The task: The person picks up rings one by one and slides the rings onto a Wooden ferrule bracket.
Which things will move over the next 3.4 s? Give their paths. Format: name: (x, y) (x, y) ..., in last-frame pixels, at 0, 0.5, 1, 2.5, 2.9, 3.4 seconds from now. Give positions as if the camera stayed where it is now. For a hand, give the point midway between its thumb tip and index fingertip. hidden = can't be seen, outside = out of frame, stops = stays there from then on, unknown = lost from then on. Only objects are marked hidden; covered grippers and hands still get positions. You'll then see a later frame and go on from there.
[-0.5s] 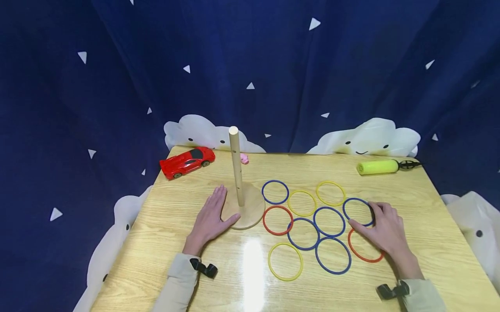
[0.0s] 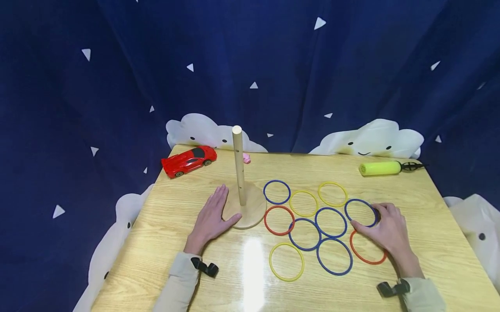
blue plastic ring: (361, 213) (359, 210) (346, 198) (295, 154) (283, 137) (252, 132)
right hand: (364, 214) (363, 212) (350, 199) (300, 156) (288, 138) (259, 133)

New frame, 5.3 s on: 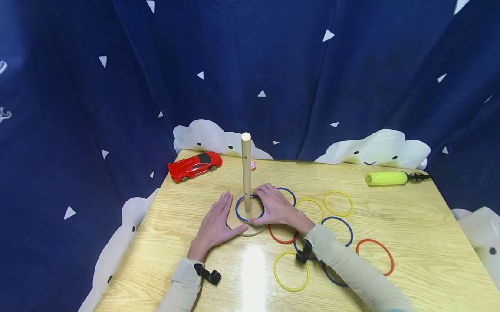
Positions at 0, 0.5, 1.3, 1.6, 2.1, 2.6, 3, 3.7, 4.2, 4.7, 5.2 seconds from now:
yellow plastic ring: (338, 204) (338, 204) (338, 204) (338, 204) (338, 203) (339, 203) (339, 204) (341, 203) (342, 201) (339, 199) (334, 194)
right hand: (253, 208) (253, 206) (293, 197) (317, 193) (341, 198) (343, 202) (343, 202) (344, 204) (345, 201) (342, 199) (335, 194)

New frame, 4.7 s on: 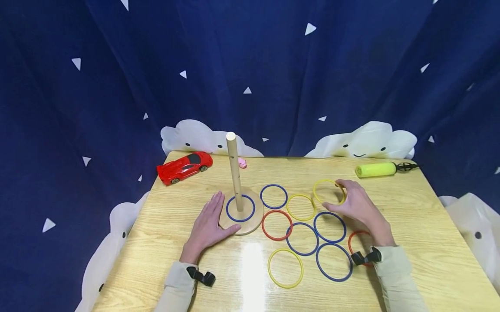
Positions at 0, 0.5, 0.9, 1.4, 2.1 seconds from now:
yellow plastic ring: (329, 193) (323, 189) (310, 173) (290, 150) (252, 135)
right hand: (333, 193) (325, 189) (314, 174) (295, 153) (258, 138)

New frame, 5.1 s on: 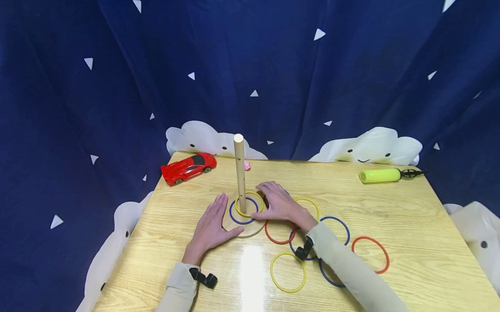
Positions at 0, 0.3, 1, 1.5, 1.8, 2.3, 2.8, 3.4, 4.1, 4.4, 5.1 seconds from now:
red plastic ring: (370, 255) (370, 255) (370, 255) (370, 255) (371, 256) (372, 253) (372, 253) (371, 252) (354, 227) (341, 216) (307, 186)
right hand: (256, 201) (275, 203) (343, 222) (369, 244) (373, 250) (376, 254) (375, 257) (374, 256) (359, 230) (345, 219) (313, 186)

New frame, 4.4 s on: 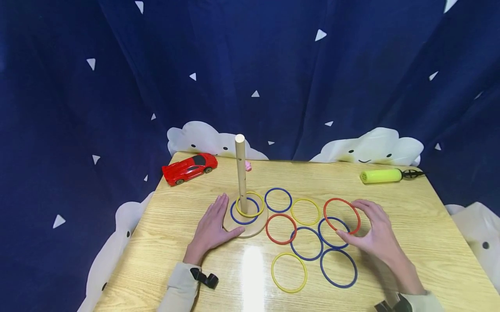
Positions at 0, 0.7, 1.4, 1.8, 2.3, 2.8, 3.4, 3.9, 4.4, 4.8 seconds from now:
red plastic ring: (342, 217) (309, 186) (273, 154) (253, 143) (248, 157) (249, 181) (250, 204) (253, 212) stops
right hand: (346, 219) (314, 187) (279, 154) (260, 145) (255, 158) (255, 181) (254, 204) (256, 213) (269, 210) (298, 211)

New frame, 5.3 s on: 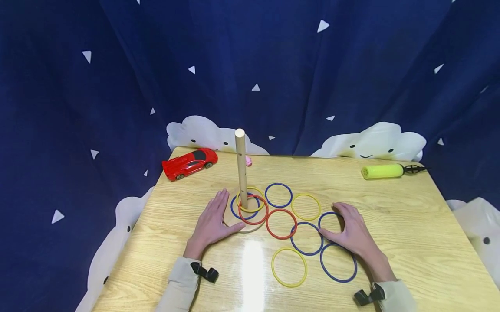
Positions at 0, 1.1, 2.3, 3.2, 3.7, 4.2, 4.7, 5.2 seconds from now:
blue plastic ring: (334, 228) (341, 221) (342, 222) (334, 205) (319, 185) (301, 155) (275, 131) (250, 136)
right hand: (328, 218) (343, 221) (344, 223) (339, 205) (324, 186) (309, 157) (284, 134) (259, 139)

